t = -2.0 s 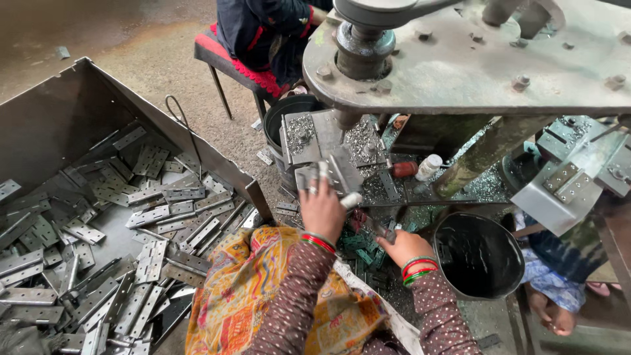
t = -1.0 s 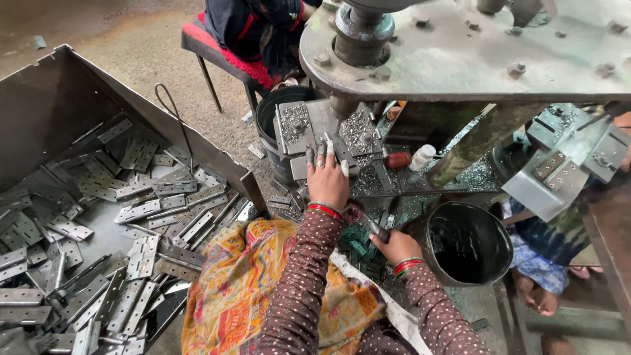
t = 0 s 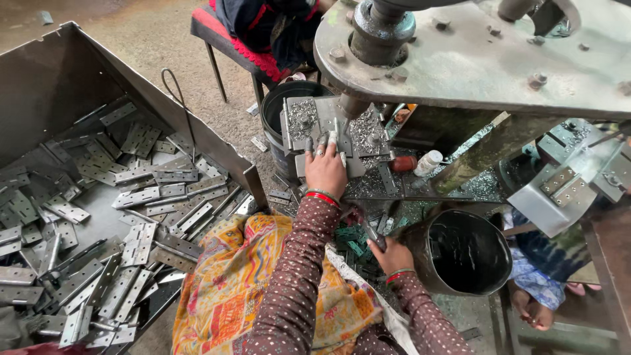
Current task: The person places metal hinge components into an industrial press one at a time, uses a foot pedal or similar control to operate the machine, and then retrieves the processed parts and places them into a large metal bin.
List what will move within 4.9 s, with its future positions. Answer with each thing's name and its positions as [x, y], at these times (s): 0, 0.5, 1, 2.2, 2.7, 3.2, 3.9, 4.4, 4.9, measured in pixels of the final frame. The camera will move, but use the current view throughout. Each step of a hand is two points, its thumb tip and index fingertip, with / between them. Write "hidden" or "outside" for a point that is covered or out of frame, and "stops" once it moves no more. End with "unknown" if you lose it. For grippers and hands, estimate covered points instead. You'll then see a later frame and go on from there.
metal press lever handle: [367, 228] [366, 228] [367, 223] [383, 216] [376, 221] [370, 222] [366, 225] [366, 224] [367, 220]
steel hinge: [332, 136] [331, 133] [331, 123] stops
steel hinge: [175, 252] [175, 252] [175, 252] [174, 235] [157, 267] [241, 187] [303, 171] [315, 175] [335, 153]
left hand: [340, 160]/[337, 160] [335, 157]/[334, 156] [337, 150]/[334, 154] [184, 237]/[191, 231] [146, 268]/[145, 253] [242, 176]/[224, 156] [294, 175]/[280, 161] [324, 198]/[312, 184] [346, 176]/[338, 174]
right hand: [369, 242]/[383, 248] [369, 243]/[385, 248] [373, 240]/[388, 246] [389, 233]/[407, 237] [382, 237]/[399, 241] [378, 237]/[395, 243] stops

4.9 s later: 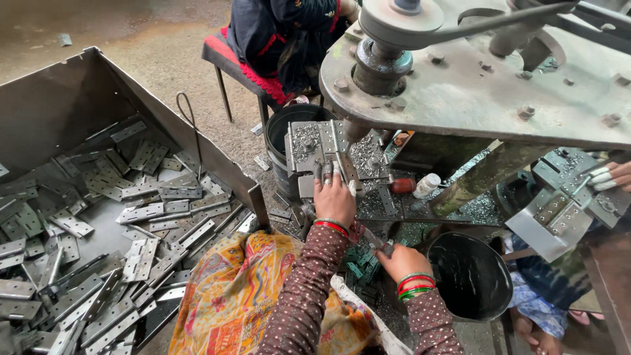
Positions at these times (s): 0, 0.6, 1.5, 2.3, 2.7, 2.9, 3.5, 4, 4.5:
metal press lever handle: [369, 236] [367, 241] [367, 245] [364, 248] [369, 233] [370, 233] [369, 234] [369, 235] [367, 243]
steel hinge: [338, 170] [336, 163] [333, 148] [330, 142] [350, 183] [353, 190] [326, 169] [341, 168] [336, 160]
left hand: [348, 191]/[341, 190] [343, 187]/[337, 181] [335, 169]/[334, 169] [335, 169]/[333, 171] [348, 214]/[343, 202] [345, 208]/[343, 196] [321, 184]/[319, 168] [350, 191]/[341, 183] [343, 186]/[339, 181]
right hand: [376, 253]/[394, 258] [373, 256]/[388, 262] [370, 257]/[386, 266] [368, 263]/[382, 269] [376, 246]/[391, 252] [375, 248]/[391, 253] [374, 249]/[392, 256] [376, 250]/[391, 257] [373, 257]/[386, 264]

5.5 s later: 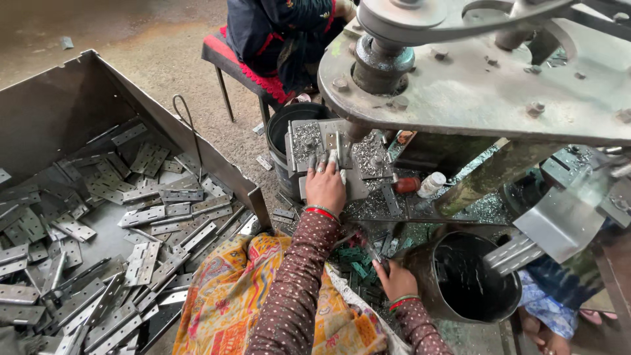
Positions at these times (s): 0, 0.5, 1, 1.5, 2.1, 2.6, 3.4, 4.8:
metal press lever handle: [371, 249] [371, 246] [370, 241] [393, 223] [392, 229] [391, 232] [368, 238] [366, 243]
steel hinge: [336, 149] [337, 139] [330, 138] stops
steel hinge: [141, 262] [141, 262] [141, 262] [141, 262] [140, 239] [137, 235] [324, 183] [332, 155]
left hand: [338, 176]/[336, 176] [340, 172]/[339, 172] [318, 232]/[317, 213] [182, 295]/[170, 277] [156, 239]/[156, 238] [151, 240]/[150, 235] [341, 207]/[331, 191] [339, 179]/[336, 176]
right hand: [375, 262]/[390, 268] [378, 258]/[393, 268] [377, 256]/[396, 261] [399, 239]/[420, 242] [390, 246]/[410, 252] [397, 248]/[416, 255] [374, 254]/[394, 257] [368, 259]/[382, 260]

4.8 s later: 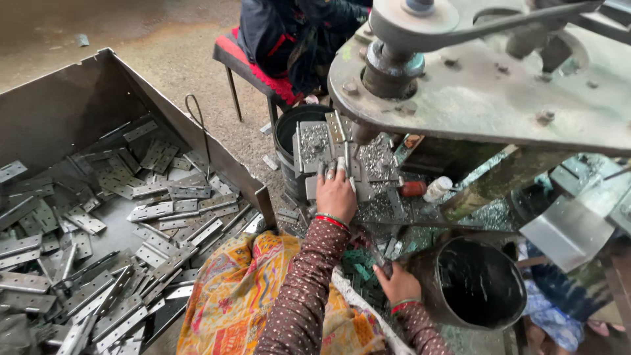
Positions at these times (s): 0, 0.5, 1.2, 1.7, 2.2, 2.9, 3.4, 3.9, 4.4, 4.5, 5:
metal press lever handle: [373, 250] [373, 252] [374, 250] [375, 241] [377, 241] [392, 247] [397, 239] [397, 238] [385, 237] [379, 238] [375, 244]
steel hinge: [341, 161] [341, 153] [342, 139] [353, 199] [355, 228] hidden hidden hidden hidden hidden hidden
steel hinge: hidden hidden hidden hidden hidden hidden hidden [183, 253] [184, 255] [194, 243] [334, 186]
left hand: [348, 185]/[345, 181] [346, 179]/[343, 177] [348, 170]/[345, 172] [361, 225]/[351, 206] [348, 185]/[352, 176] [184, 287]/[176, 263] [176, 254]/[177, 247] [185, 261]/[185, 251] [193, 270]/[194, 255] [202, 260]/[204, 246] [334, 205]/[333, 189]
right hand: [375, 266]/[388, 268] [375, 270]/[390, 278] [376, 267]/[391, 272] [380, 256]/[397, 260] [381, 256]/[399, 261] [396, 263]/[415, 271] [403, 256]/[423, 266] [401, 254]/[421, 262] [390, 253]/[407, 260] [386, 254]/[404, 262] [378, 258]/[399, 263]

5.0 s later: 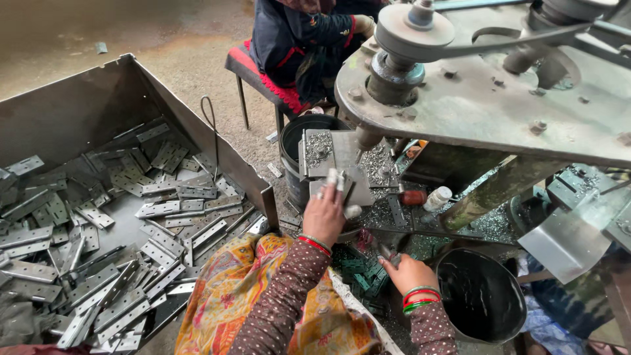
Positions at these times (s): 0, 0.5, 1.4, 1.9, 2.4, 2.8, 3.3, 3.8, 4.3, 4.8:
steel hinge: [340, 187] [344, 176] [346, 161] [344, 162] [344, 154] [343, 154] [344, 148] [354, 192] [346, 176] [348, 190]
left hand: [340, 206]/[339, 190] [351, 200]/[346, 188] [352, 182]/[347, 181] [352, 185]/[347, 185] [349, 178]/[345, 182] [346, 182]/[344, 184] [348, 173]/[345, 177] [352, 213]/[350, 199] [355, 184]/[355, 175] [353, 214]/[344, 201]
right hand: [381, 260]/[402, 266] [383, 260]/[400, 264] [379, 264]/[395, 273] [374, 266]/[391, 276] [380, 262]/[396, 271] [382, 262]/[395, 272] [375, 271]/[388, 278] [381, 256]/[398, 262] stops

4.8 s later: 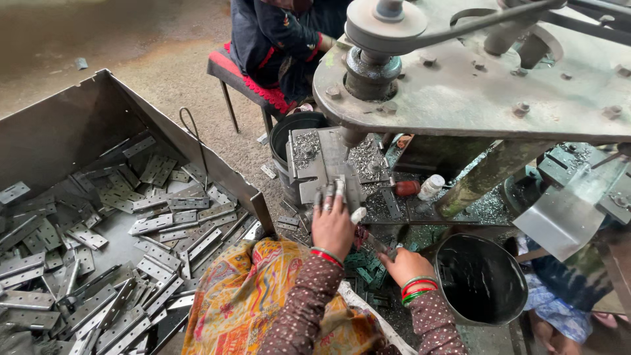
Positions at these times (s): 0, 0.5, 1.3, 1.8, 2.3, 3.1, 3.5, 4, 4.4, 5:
metal press lever handle: [374, 242] [370, 253] [371, 249] [371, 247] [377, 256] [392, 235] [395, 236] [380, 242] [374, 243] [374, 242]
steel hinge: [340, 191] [335, 170] [334, 163] [334, 152] [337, 148] stops
steel hinge: hidden hidden hidden hidden hidden hidden [206, 228] [216, 211] [329, 181] [338, 174]
left hand: [346, 215]/[337, 202] [346, 188]/[338, 179] [342, 182]/[338, 182] [341, 181]/[338, 183] [348, 181]/[345, 182] [213, 232]/[207, 224] [210, 231]/[211, 226] [212, 223]/[202, 213] [336, 206]/[334, 191] [348, 198]/[343, 191]
right hand: [379, 256]/[397, 261] [375, 266]/[389, 270] [376, 261]/[392, 267] [376, 265]/[390, 271] [383, 270]/[395, 277] [401, 246]/[416, 260] [406, 248]/[421, 257] [389, 253]/[403, 268] [383, 253]/[397, 264] [382, 254]/[398, 260]

